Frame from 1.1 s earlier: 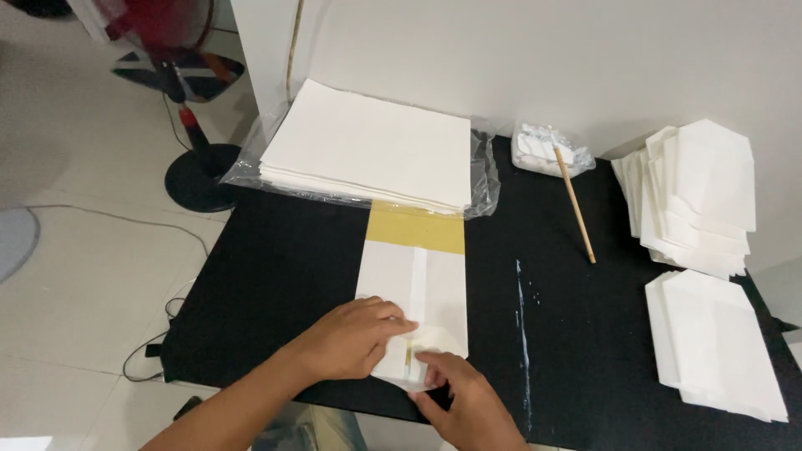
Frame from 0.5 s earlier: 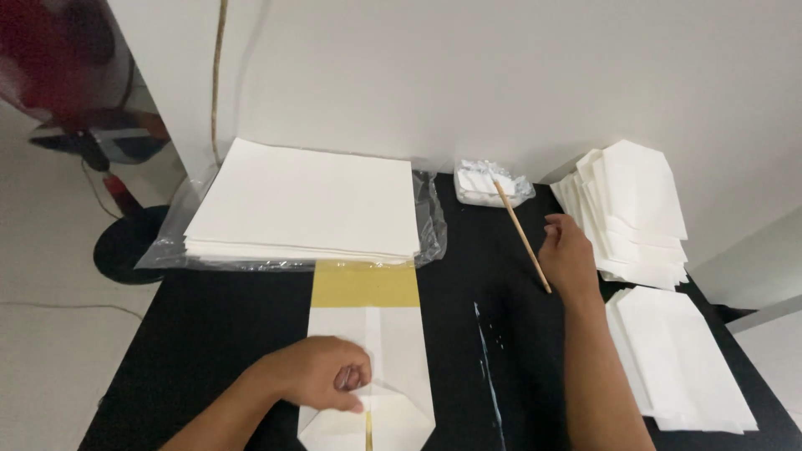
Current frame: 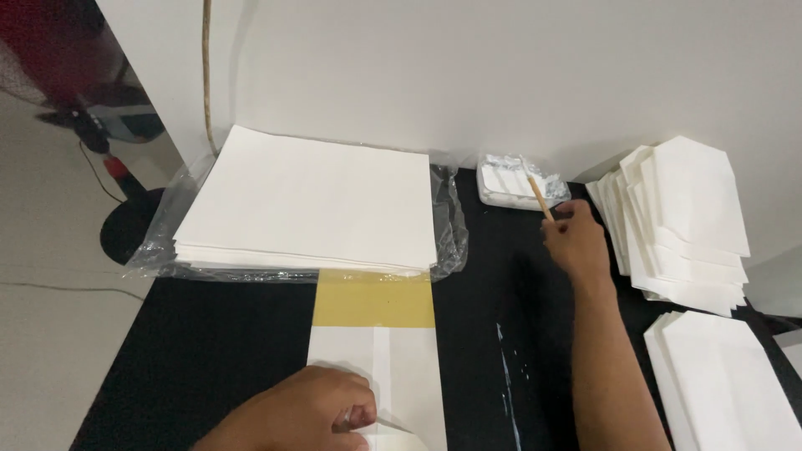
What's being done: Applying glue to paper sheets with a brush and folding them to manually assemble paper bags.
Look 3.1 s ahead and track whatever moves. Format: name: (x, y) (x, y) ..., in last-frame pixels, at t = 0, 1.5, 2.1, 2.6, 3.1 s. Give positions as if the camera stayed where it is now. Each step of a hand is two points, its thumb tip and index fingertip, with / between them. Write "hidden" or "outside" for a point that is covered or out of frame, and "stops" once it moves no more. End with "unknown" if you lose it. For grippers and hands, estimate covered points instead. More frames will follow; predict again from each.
wooden-handled glue brush: (548, 214) (520, 250) (512, 230) (432, 271) (446, 259)
left hand: (352, 447)/(343, 433) (362, 379)/(361, 372) (367, 380)/(356, 376) (367, 380)/(353, 376) (364, 376)/(362, 373)
right hand: (548, 223)/(558, 214) (492, 277)/(477, 288) (470, 292)/(477, 300) (403, 323)/(413, 323) (413, 313)/(415, 305)

